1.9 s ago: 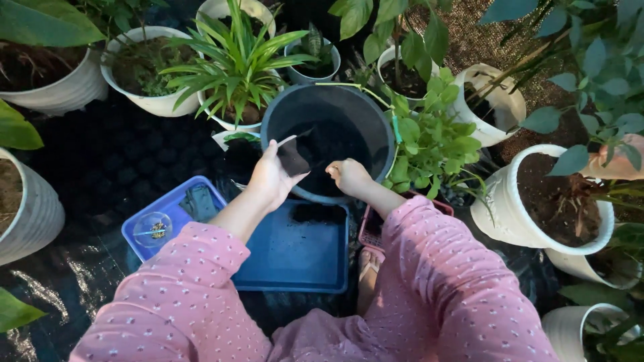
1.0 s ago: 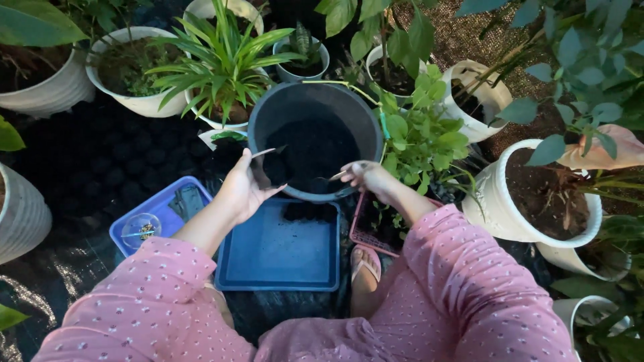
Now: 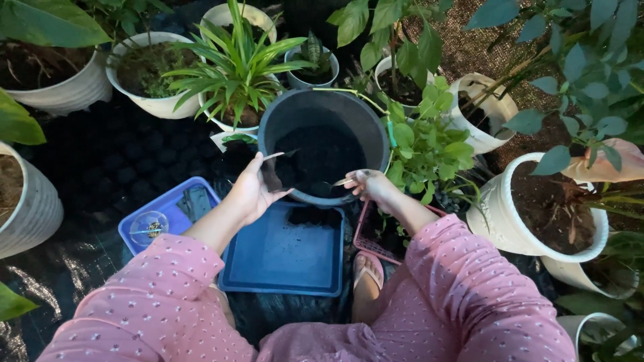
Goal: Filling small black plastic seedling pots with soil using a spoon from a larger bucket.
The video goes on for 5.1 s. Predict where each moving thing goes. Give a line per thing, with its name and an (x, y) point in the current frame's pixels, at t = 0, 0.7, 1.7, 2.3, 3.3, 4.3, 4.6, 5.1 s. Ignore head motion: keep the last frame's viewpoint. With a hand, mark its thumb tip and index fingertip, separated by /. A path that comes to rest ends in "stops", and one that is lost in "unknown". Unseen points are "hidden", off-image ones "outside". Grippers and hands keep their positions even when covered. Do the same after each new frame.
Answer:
small black plastic seedling pot: (278, 172) (278, 174) (275, 173) (283, 180) (293, 186) (291, 180) (277, 173) (278, 171)
metal spoon: (340, 183) (340, 184) (342, 169) (338, 167) (318, 181) (318, 186) (342, 140) (334, 163)
left hand: (260, 148)/(279, 155) (263, 144)/(282, 153) (260, 148)/(277, 154) (268, 157)/(289, 159) (279, 158)/(301, 162) (274, 151)/(289, 159) (258, 149)/(274, 156) (259, 148)/(279, 154)
right hand: (359, 171)/(347, 175) (359, 172)/(347, 176) (371, 152)/(355, 156) (380, 145)/(357, 153) (341, 189)/(332, 189) (337, 193)/(328, 192) (360, 138)/(350, 141) (321, 173)/(317, 173)

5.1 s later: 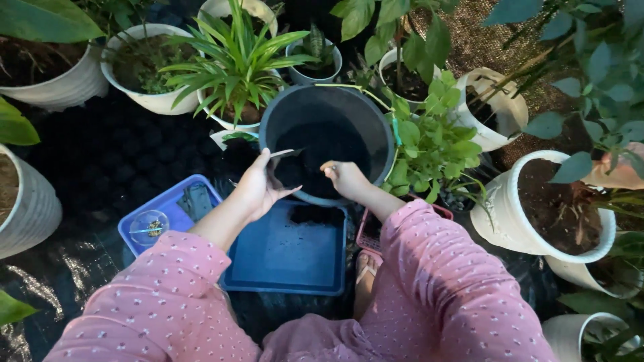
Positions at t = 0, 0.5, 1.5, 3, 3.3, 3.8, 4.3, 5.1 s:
small black plastic seedling pot: (285, 170) (287, 172) (289, 175) (285, 176) (286, 177) (295, 182) (293, 188) (295, 188)
metal spoon: (341, 161) (334, 176) (354, 184) (359, 161) (361, 154) (318, 187) (326, 195) (323, 197)
left hand: (266, 146)/(286, 152) (270, 147)/(290, 150) (274, 147)/(290, 156) (267, 153)/(288, 154) (269, 157)/(288, 155) (283, 158)/(304, 160) stops
right hand: (328, 170)/(323, 171) (349, 162)/(338, 167) (374, 169)/(363, 174) (394, 138)/(376, 147) (403, 129)/(383, 138) (334, 194)/(325, 193) (345, 207)/(336, 204) (345, 201)/(334, 201)

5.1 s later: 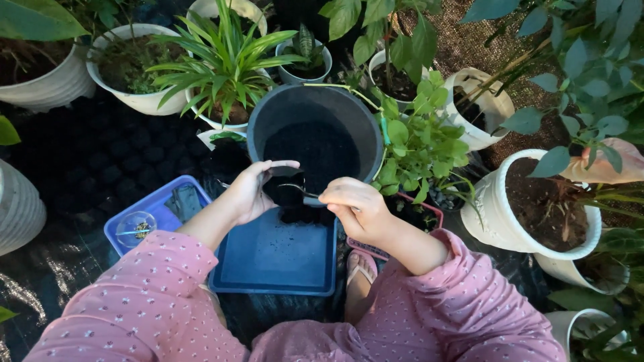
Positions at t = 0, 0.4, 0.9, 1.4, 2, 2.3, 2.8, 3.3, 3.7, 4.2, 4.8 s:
small black plastic seedling pot: (284, 187) (285, 189) (284, 182) (271, 171) (280, 171) (280, 169) (275, 172) stops
metal spoon: (309, 194) (307, 188) (307, 184) (334, 151) (327, 169) (325, 176) (331, 179) (336, 183) (334, 181) (334, 182) (336, 175)
left hand: (269, 160)/(295, 160) (272, 161)/(300, 163) (267, 154)/(283, 162) (250, 153)/(273, 149) (261, 154)/(281, 148) stops
right hand: (332, 198)/(321, 197) (329, 194)/(319, 194) (332, 187)/(321, 189) (351, 140)/(344, 143) (326, 177)/(325, 180) (331, 170)/(323, 174) (348, 169)/(338, 171) (351, 170)/(341, 173) (347, 170)/(338, 173) (347, 171)/(338, 173) (355, 162)/(343, 166)

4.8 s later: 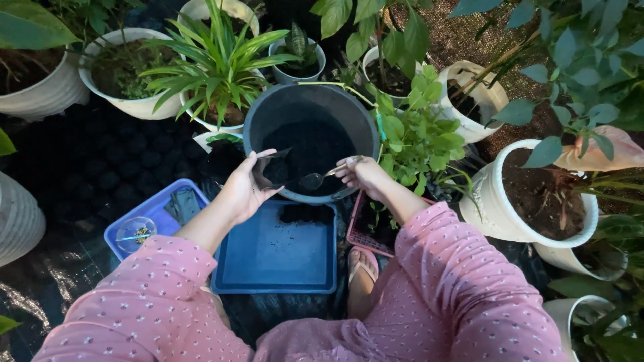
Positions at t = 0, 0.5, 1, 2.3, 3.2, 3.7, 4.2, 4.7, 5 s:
small black plastic seedling pot: (270, 171) (267, 170) (279, 177) (280, 190) (280, 192) (274, 176) (262, 171) stops
metal spoon: (332, 172) (346, 150) (324, 156) (305, 182) (304, 184) (296, 184) (314, 154) (314, 168) (315, 174)
left hand: (257, 152)/(278, 144) (249, 150)/(271, 145) (262, 154)/(284, 153) (269, 159)/(293, 164) (272, 161)/(295, 166) (255, 150)/(276, 154) (241, 148)/(264, 151) stops
right hand: (350, 158)/(338, 163) (372, 129)/(355, 135) (356, 138)/(339, 145) (329, 190)/(314, 187) (333, 184)/(316, 188) (322, 194)/(308, 190) (326, 146)/(319, 147) (307, 174)/(304, 178) (323, 164)/(315, 168)

